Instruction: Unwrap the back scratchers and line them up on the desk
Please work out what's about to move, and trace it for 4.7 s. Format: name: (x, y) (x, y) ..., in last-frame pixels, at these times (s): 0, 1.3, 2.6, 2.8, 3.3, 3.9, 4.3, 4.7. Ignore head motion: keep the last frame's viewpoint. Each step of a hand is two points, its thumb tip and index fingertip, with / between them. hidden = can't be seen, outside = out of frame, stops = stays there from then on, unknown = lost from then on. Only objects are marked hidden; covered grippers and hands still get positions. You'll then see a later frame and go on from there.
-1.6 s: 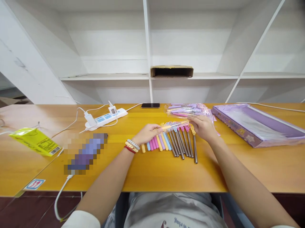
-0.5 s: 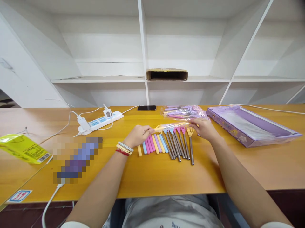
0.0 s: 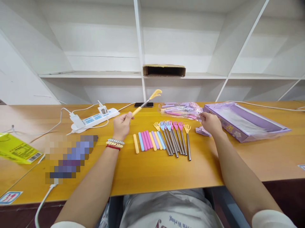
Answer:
yellow-claw telescopic back scratcher: (145, 103) (175, 126) (184, 122) (182, 123) (184, 121) (161, 120) (163, 127) (164, 123)
yellow handle grip: (136, 111) (163, 131) (133, 123) (121, 123) (115, 119) (128, 120) (152, 126) (149, 123)
left hand: (131, 114)/(134, 120) (163, 133)/(160, 136) (138, 125)/(130, 128) (125, 121)/(119, 125) (114, 121)/(110, 119) (113, 114)/(117, 121) (141, 120)/(141, 129) (138, 115)/(137, 125)
right hand: (201, 117)/(199, 116) (180, 121)/(181, 124) (239, 114)/(236, 118) (249, 119)/(248, 124) unknown

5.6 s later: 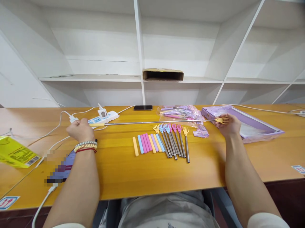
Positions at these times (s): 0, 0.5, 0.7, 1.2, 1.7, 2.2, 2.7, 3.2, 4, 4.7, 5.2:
yellow-claw telescopic back scratcher: (160, 122) (168, 127) (163, 123) (167, 122) (162, 127) (168, 127) (177, 132) (182, 137) (209, 161) (239, 211) (239, 212)
yellow handle grip: (153, 127) (156, 127) (142, 123) (102, 126) (141, 127) (158, 129) (166, 134) (164, 135) (181, 166) (195, 215) (184, 221)
right hand: (226, 114)/(221, 116) (177, 124)/(176, 126) (186, 120)/(187, 120) (224, 116)/(229, 118) (187, 122)/(187, 129) (181, 122)/(182, 128) (172, 126)/(169, 130) (171, 132)/(165, 132) (198, 157)/(207, 167) outside/(267, 227) outside

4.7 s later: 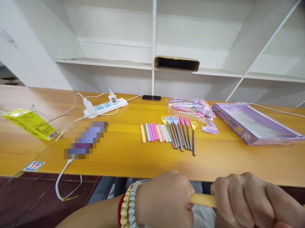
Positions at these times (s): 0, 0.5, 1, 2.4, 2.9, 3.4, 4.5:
yellow-claw telescopic back scratcher: (253, 204) (249, 205) (240, 139) (193, 117) (189, 119) (201, 115) (189, 121)
yellow handle grip: (201, 200) (189, 203) (142, 149) (170, 117) (167, 116) (163, 109) (143, 136)
left hand: (186, 211)/(179, 210) (169, 227)/(168, 219) (148, 156)/(143, 163) (171, 120)/(169, 123) (168, 119)/(167, 122) (163, 112)/(162, 115) (145, 132)/(146, 131)
right hand: outside/(283, 224) outside outside (222, 105)/(215, 111) (209, 109)/(206, 110) (191, 115)/(189, 119) (185, 116)/(185, 122)

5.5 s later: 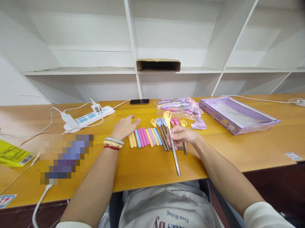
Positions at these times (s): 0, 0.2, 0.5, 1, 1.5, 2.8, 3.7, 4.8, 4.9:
yellow-claw telescopic back scratcher: (172, 143) (172, 152) (166, 147) (183, 130) (183, 134) (180, 133) stops
left hand: (143, 118)/(141, 118) (152, 119)/(156, 119) (160, 123)/(159, 126) (137, 118)/(137, 118) (137, 120)/(137, 121) (131, 123)/(131, 124) (127, 122)/(127, 125) (129, 120)/(130, 122) (129, 120)/(129, 121)
right hand: (171, 136)/(170, 145) (171, 149)/(169, 156) (162, 143)/(165, 150) (179, 125)/(182, 128) (181, 132)/(183, 133) (186, 114)/(185, 113) (199, 114)/(199, 113) (194, 103)/(192, 102) (196, 103)/(194, 104)

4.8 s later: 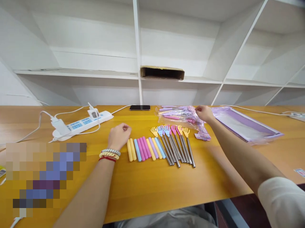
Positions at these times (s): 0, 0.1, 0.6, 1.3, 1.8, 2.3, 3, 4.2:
clear plastic wrapper: hidden hidden (192, 119) (157, 158) (158, 162) (155, 165) (155, 165) (154, 156)
purple paper label: hidden hidden (199, 120) (159, 132) (166, 142) (167, 146) (165, 144) (205, 133)
left hand: (129, 129)/(130, 130) (129, 128)/(130, 130) (133, 128)/(133, 130) (152, 135)/(162, 135) (169, 150)/(168, 149) (170, 155)/(166, 155) (168, 153)/(164, 154) (167, 148)/(166, 148)
right hand: (198, 112)/(195, 111) (200, 113)/(198, 113) (198, 127)/(196, 127) (174, 150)/(166, 150) (169, 151)/(166, 138) (175, 141)/(173, 139) (175, 144)/(170, 143) (206, 130)/(206, 130)

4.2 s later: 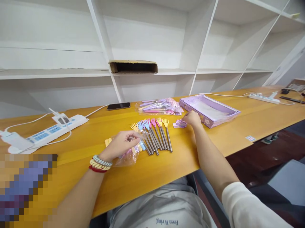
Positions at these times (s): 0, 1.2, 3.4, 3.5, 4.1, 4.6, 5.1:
clear plastic wrapper: (130, 151) (126, 145) hidden hidden hidden hidden hidden
wrapped purple back scratcher: hidden hidden hidden hidden (153, 106) (147, 121) (143, 134)
left hand: (141, 141)/(142, 141) (112, 115)/(122, 122) (126, 131)/(128, 132) (126, 131)/(128, 132) (127, 132)/(129, 132) (125, 124)/(134, 130) (143, 140)/(144, 140)
right hand: (181, 118)/(182, 118) (138, 157)/(132, 148) unknown

